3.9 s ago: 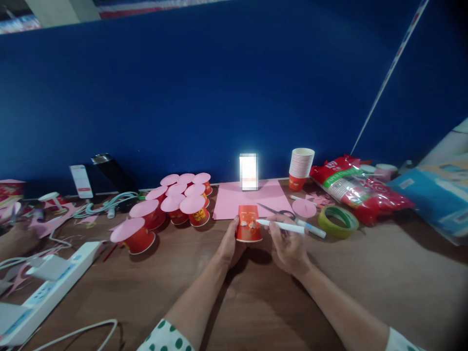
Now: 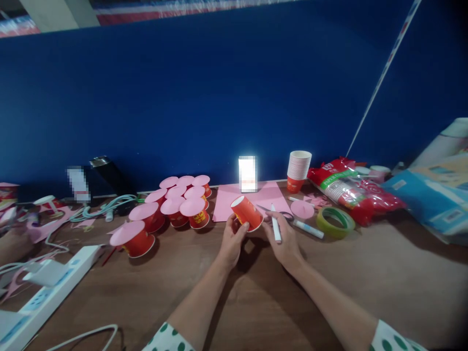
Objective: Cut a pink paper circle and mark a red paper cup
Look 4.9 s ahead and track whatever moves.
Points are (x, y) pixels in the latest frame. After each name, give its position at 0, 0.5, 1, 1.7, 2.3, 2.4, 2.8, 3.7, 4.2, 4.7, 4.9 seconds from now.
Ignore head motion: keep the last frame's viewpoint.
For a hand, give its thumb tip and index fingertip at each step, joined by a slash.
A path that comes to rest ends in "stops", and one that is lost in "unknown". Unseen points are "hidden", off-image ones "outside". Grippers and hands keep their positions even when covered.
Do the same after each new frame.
left hand: (247, 224)/(241, 212) (247, 224)/(249, 219) (234, 219)/(248, 218) (233, 218)/(254, 217) (233, 218)/(248, 216) (233, 217)/(247, 215) (238, 219)/(241, 216) (246, 221)/(243, 214) stops

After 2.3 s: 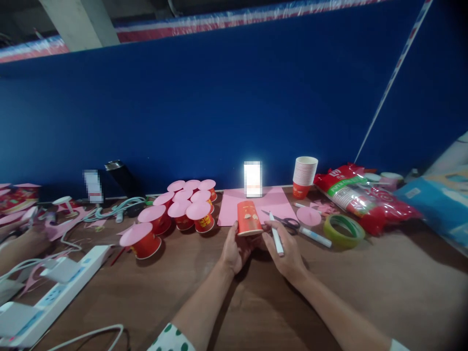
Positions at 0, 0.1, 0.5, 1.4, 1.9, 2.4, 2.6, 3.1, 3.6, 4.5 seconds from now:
left hand: (238, 222)/(253, 220) (238, 222)/(252, 219) (243, 223)/(246, 220) (251, 226)/(248, 218) (251, 227)/(249, 218) (251, 226)/(249, 218) (250, 226)/(249, 218) (249, 225)/(249, 216) (242, 222)/(248, 219) (231, 219)/(250, 221)

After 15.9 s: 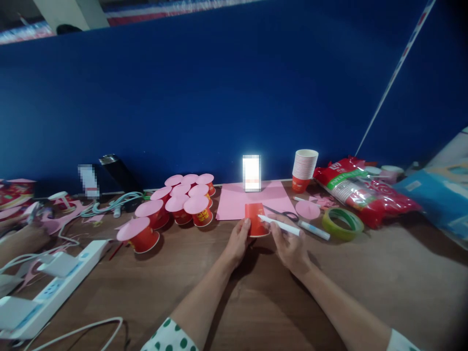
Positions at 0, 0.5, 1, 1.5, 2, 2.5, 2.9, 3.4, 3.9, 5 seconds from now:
red paper cup: (256, 219) (256, 219) (256, 219) (256, 219) (255, 219) (255, 219) (255, 219) (256, 220) (248, 217) (245, 218)
white marker pen: (280, 224) (281, 223) (283, 223) (282, 223) (281, 224) (281, 223) (283, 223) (283, 223) (287, 223) (273, 232)
left hand: (249, 219)/(259, 219) (249, 220)/(259, 219) (248, 220)/(258, 219) (249, 220)/(258, 219) (248, 220)/(258, 220) (248, 220)/(257, 220) (248, 220)/(258, 219) (248, 220)/(257, 219) (238, 215)/(251, 216) (233, 214)/(251, 213)
right hand: (274, 224)/(268, 219) (275, 223)/(270, 217) (276, 222)/(272, 217) (275, 222)/(270, 217) (275, 224)/(269, 220) (275, 223)/(269, 219) (276, 223)/(272, 217) (276, 223)/(271, 219) (280, 220)/(274, 213) (265, 229)/(262, 220)

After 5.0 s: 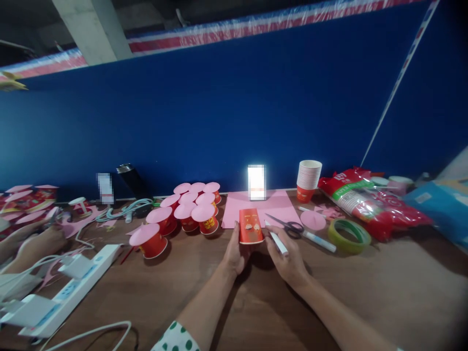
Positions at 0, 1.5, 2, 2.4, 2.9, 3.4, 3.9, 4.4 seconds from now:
left hand: (238, 222)/(256, 222) (266, 240)/(252, 223) (263, 240)/(253, 224) (266, 244)/(253, 225) (264, 242)/(251, 225) stops

